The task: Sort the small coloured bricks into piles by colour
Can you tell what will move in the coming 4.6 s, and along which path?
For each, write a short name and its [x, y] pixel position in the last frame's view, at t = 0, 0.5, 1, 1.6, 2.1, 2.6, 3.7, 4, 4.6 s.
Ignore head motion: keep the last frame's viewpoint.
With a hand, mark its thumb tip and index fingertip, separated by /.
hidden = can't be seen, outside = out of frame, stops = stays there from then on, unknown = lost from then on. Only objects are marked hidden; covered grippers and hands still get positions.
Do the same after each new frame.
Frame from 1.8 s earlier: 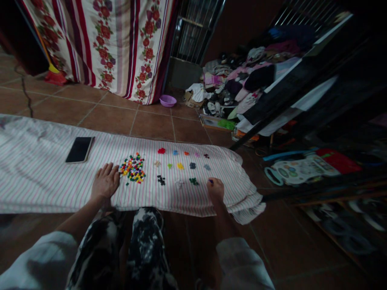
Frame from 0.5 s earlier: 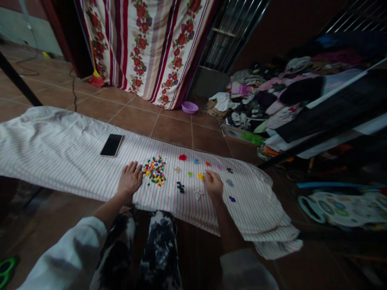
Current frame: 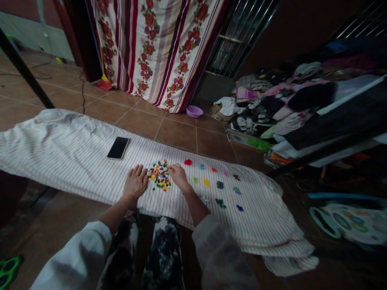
small purple brick: hidden hidden [164, 164] [177, 168] [236, 201] [240, 209] hidden hidden hidden
right hand: [170, 169]/[166, 169] [166, 165]/[164, 167] [165, 165]/[163, 165] [178, 170]/[176, 170] [235, 203]/[235, 203] [239, 214]/[240, 212] [240, 202]/[237, 201] [214, 182]/[211, 179] [170, 171]/[166, 170]

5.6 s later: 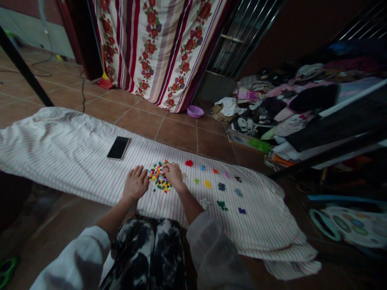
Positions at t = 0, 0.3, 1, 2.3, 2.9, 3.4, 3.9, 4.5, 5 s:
small brown brick: hidden [165, 167] [182, 180] [244, 184] [242, 181] hidden hidden hidden hidden
right hand: [165, 169]/[163, 168] [167, 171]/[164, 169] [184, 184]/[181, 182] [247, 187]/[243, 185] [243, 182]/[240, 181] [245, 187]/[242, 184] [217, 182]/[213, 180] [177, 187]/[171, 184] [171, 185]/[167, 184]

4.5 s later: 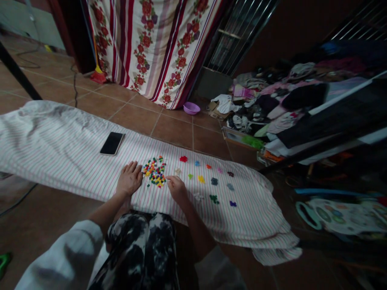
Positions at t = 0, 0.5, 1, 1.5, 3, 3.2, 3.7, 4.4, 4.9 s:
small orange brick: hidden hidden [163, 176] [165, 173] [212, 168] [212, 168] hidden hidden hidden
right hand: [171, 182]/[165, 179] [166, 180]/[162, 179] [165, 180]/[162, 179] [168, 177]/[163, 175] [214, 170]/[209, 168] [214, 171]/[209, 167] [212, 168]/[208, 166] [162, 173]/[157, 174] [161, 173]/[157, 173]

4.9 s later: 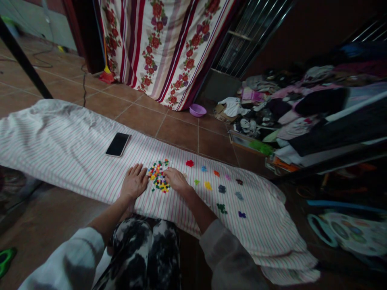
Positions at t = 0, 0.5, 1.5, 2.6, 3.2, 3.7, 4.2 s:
small black brick: hidden [165, 174] [181, 184] [188, 193] hidden hidden hidden
right hand: [166, 177]/[162, 177] [167, 178]/[164, 178] [181, 186]/[180, 184] [191, 195]/[186, 192] [178, 189]/[173, 188] [163, 183]/[161, 185] [162, 182]/[162, 182]

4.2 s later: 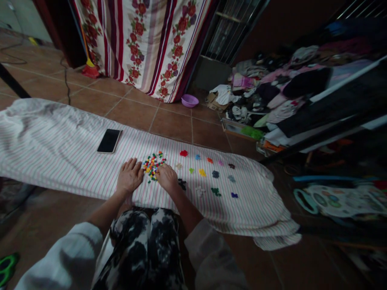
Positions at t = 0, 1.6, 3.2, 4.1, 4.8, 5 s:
right hand: [158, 173]/[158, 173] [237, 171]/[237, 171] [197, 165]/[195, 164] [161, 173]/[160, 172] stops

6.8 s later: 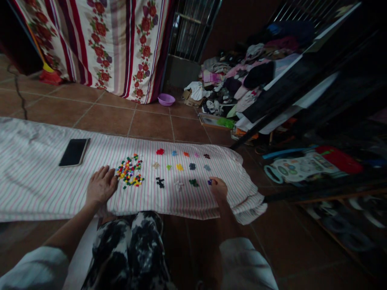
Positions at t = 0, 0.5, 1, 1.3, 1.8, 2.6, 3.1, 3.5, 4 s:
small black brick: hidden hidden hidden hidden hidden [136, 177] [159, 169] [161, 175] [160, 178]
right hand: [213, 181]/[209, 180] [209, 183]/[207, 181] [209, 177]/[208, 176] [181, 168]/[180, 166] [146, 182]/[140, 177] [140, 178]/[136, 178] [161, 172]/[158, 170] [165, 178]/[160, 176] [163, 179]/[159, 178]

